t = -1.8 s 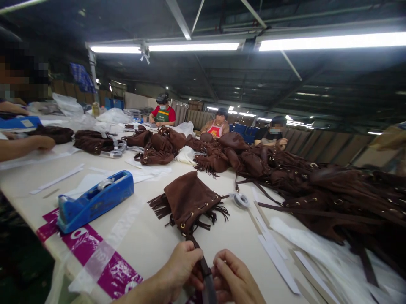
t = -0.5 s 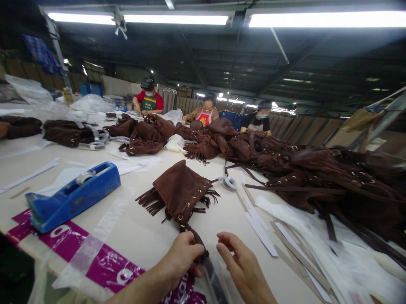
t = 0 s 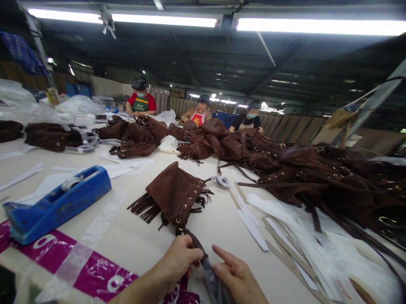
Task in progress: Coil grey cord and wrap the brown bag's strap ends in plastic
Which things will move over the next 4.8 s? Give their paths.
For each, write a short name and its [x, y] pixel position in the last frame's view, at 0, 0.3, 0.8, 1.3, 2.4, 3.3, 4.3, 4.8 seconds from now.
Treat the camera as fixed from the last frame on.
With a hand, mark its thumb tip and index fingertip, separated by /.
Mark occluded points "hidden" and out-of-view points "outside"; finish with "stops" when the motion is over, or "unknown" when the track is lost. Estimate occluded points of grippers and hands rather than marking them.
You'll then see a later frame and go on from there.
brown fringed bag: [175, 195] [175, 195] [175, 194] [175, 190] [176, 187] [176, 183] stops
strap in clear plastic sleeve: [213, 280] [211, 278] [206, 270] [199, 255] [196, 246] [189, 241] stops
left hand: [201, 257]/[202, 254] [200, 258]/[201, 257] [190, 245]/[194, 255] [181, 233]/[185, 242] [181, 227]/[183, 234] [171, 215]/[174, 204] [184, 227]/[187, 228] [185, 225]/[184, 224]
right hand: [212, 262]/[207, 245] [209, 257]/[202, 243] [200, 245]/[197, 231] [190, 233]/[186, 223] unknown

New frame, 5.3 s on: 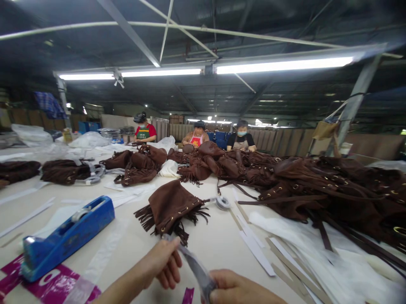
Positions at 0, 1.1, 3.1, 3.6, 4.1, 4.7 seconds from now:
brown fringed bag: [173, 207] [173, 208] [183, 203] [179, 207] [175, 210] [176, 212]
strap in clear plastic sleeve: [197, 269] [193, 221] [208, 230] [204, 227] [201, 224] [202, 229]
brown paper strip: [235, 220] [235, 220] [235, 220] [230, 210] [238, 208] [218, 231]
left hand: [182, 242]/[182, 262] [198, 227]/[199, 237] unknown

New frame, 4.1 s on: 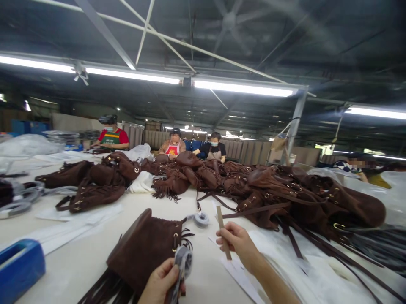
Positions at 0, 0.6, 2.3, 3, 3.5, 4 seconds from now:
strap in clear plastic sleeve: [182, 263] [183, 273] [194, 268] [195, 269] [197, 282] [189, 284]
brown paper strip: [223, 232] [202, 270] [191, 248] [187, 258] [189, 267] [191, 280]
left hand: [179, 264]/[181, 272] [188, 271]/[187, 274] [197, 276]/[196, 281] [199, 276]/[191, 279] [198, 284]/[191, 285] [194, 288]/[197, 289]
right hand: [218, 229]/[220, 236] [213, 274]/[215, 291] [202, 268]/[196, 268] [198, 276]/[203, 277] [206, 303]/outside [197, 282]/[193, 288]

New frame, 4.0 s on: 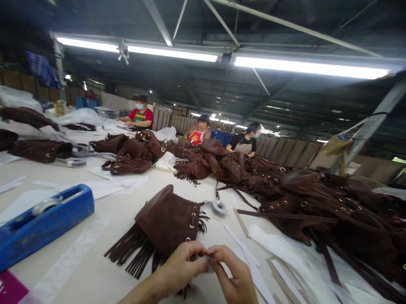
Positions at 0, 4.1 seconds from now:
strap in clear plastic sleeve: [204, 260] [212, 251]
brown paper strip: [206, 257] [214, 260]
left hand: [209, 266]/[212, 267] [217, 256]/[210, 257]
right hand: [212, 262]/[208, 265] outside

